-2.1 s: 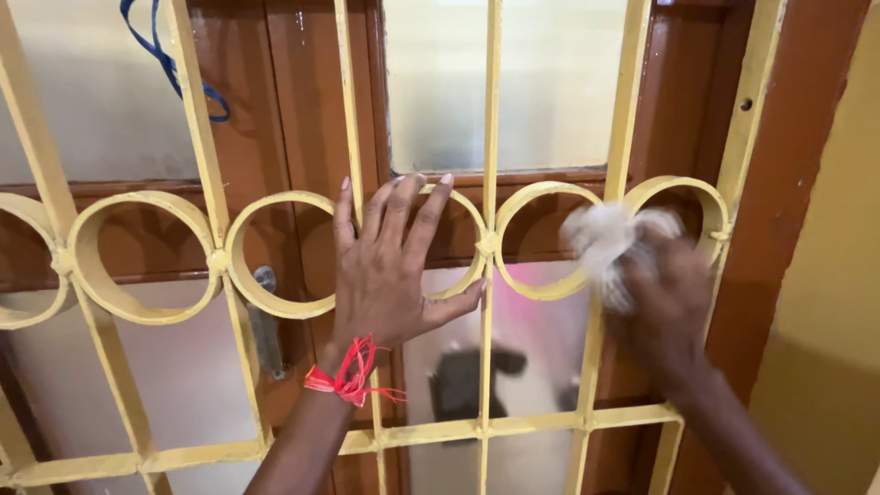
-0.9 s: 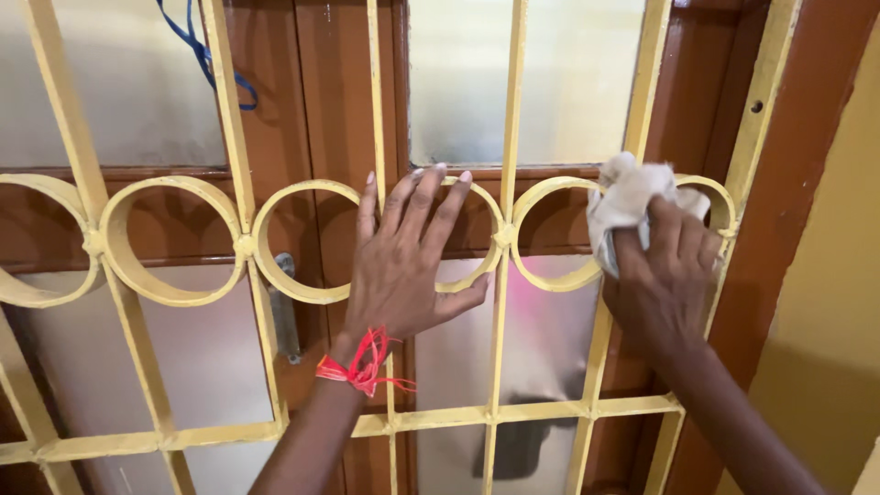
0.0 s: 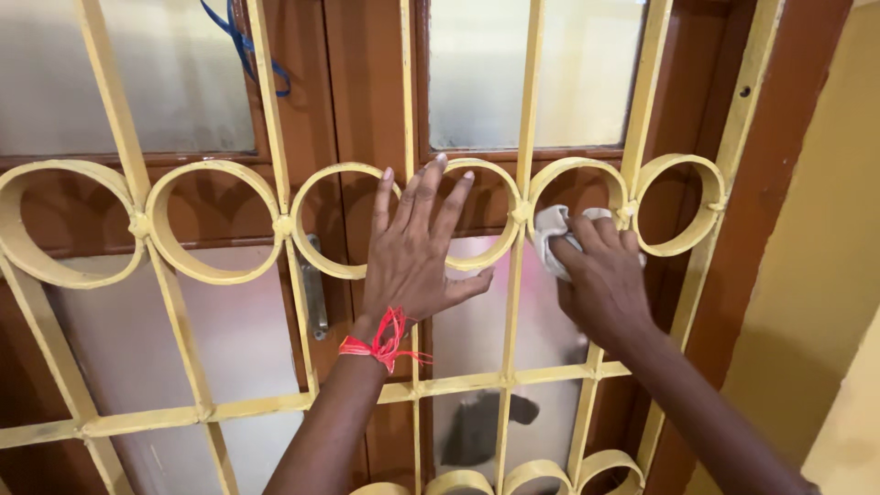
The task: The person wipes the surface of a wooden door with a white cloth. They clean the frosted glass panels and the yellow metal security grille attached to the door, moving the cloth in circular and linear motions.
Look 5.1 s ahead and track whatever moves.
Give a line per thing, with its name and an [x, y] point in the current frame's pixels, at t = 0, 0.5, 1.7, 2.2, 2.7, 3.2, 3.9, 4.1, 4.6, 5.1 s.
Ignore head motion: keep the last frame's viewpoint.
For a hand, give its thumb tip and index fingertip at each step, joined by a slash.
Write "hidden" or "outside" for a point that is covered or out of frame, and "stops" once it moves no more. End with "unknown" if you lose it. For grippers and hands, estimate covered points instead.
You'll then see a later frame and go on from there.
white cloth: [558, 234] [623, 153] [598, 236] [580, 239] [563, 171] [586, 230] [588, 240] [634, 174] [639, 164] [635, 198]
left hand: [489, 266]/[463, 169] [484, 264]/[462, 169] [487, 258]/[461, 169] [487, 255]/[462, 167] [488, 259]/[464, 168] [504, 264]/[469, 168] [498, 257]/[473, 163] [500, 253]/[471, 162] [515, 251]/[468, 162] [507, 257]/[458, 164]
right hand: [572, 265]/[558, 244] [620, 201]/[615, 162] [598, 280]/[579, 256] [603, 268]/[582, 242] [583, 222]/[553, 183] [607, 269]/[577, 248] [604, 263]/[574, 225] [637, 195]/[633, 152] [652, 188]/[653, 139] [650, 242]/[649, 197]

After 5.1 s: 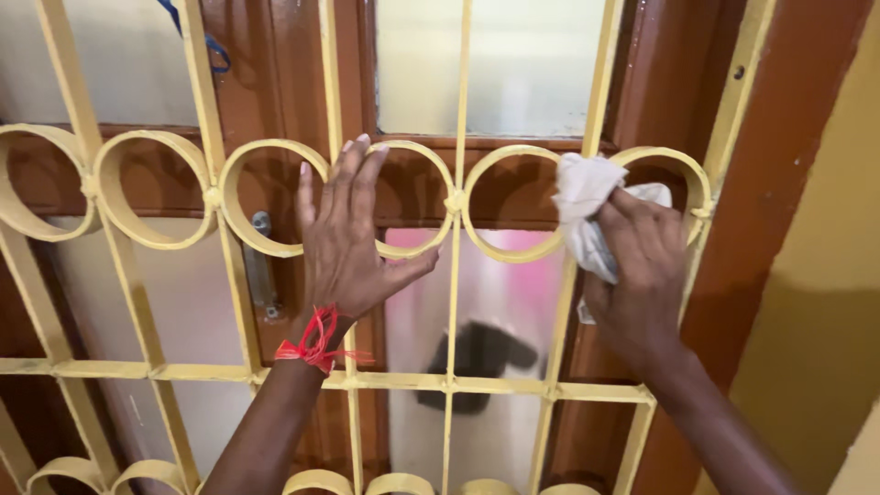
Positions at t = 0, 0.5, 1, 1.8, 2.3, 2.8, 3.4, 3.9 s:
white cloth: [588, 203] [427, 195] [372, 239] [425, 199] [391, 167] [409, 190] [375, 250] [416, 184]
left hand: [436, 253]/[379, 149] [362, 264]/[296, 139] [331, 265]/[291, 142] [325, 269]/[282, 145] [323, 268]/[281, 151] [320, 265]/[278, 152] stops
right hand: [603, 255]/[600, 204] [461, 243]/[424, 195] [383, 252]/[365, 209] [437, 219]/[418, 189] [407, 196]/[389, 147] [417, 220]/[406, 172] [378, 264]/[371, 245] [420, 193]/[408, 158]

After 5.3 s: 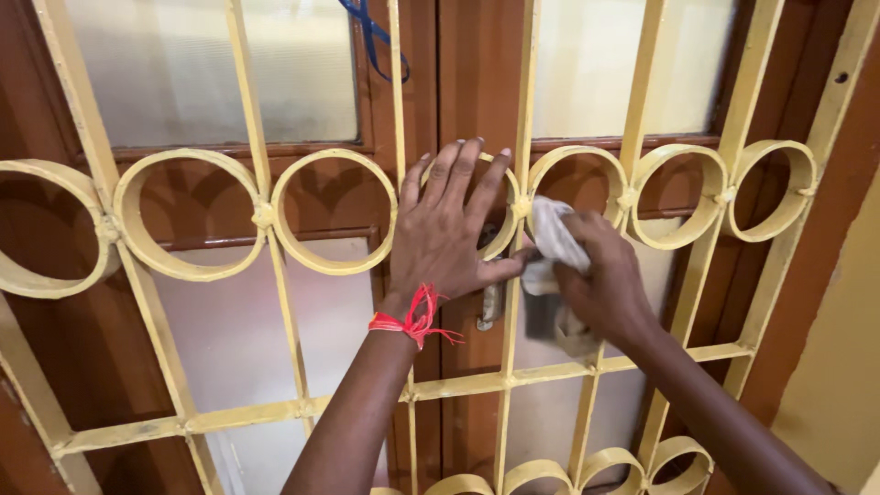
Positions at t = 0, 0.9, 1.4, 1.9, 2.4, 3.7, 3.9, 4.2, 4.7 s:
white cloth: [555, 241] [569, 161] [606, 166] [582, 236] [558, 245] [618, 176] [618, 219] [568, 232] [539, 201]
left hand: [532, 256]/[502, 150] [531, 253]/[506, 145] [522, 252]/[502, 146] [519, 262]/[502, 147] [527, 257]/[503, 151] [496, 267]/[471, 158] [493, 266]/[467, 158] [486, 266]/[463, 157] [440, 273]/[404, 155]
right hand: [562, 261]/[551, 230] [590, 193]/[567, 147] [625, 198]/[619, 164] [600, 276]/[568, 238] [579, 279]/[557, 236] [629, 222]/[611, 184] [617, 267]/[598, 235] [569, 260]/[555, 227] [539, 246]/[525, 204]

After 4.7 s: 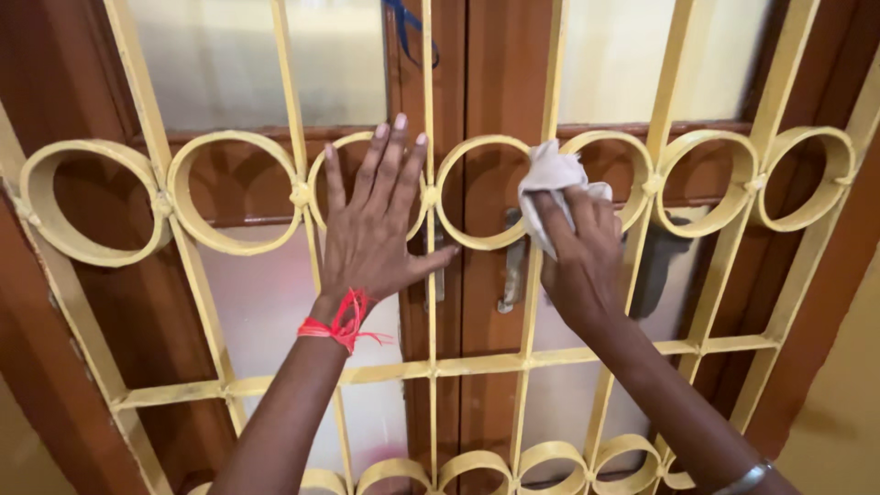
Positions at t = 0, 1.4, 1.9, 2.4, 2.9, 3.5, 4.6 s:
white cloth: [553, 186] [497, 203] [487, 139] [540, 188] [462, 157] [547, 201] [547, 205]
right hand: [552, 232]/[538, 188] [516, 238]/[492, 194] [498, 176]/[481, 129] [546, 245]/[538, 197] [466, 206]/[436, 158] [559, 246]/[533, 208] [562, 250]/[540, 215]

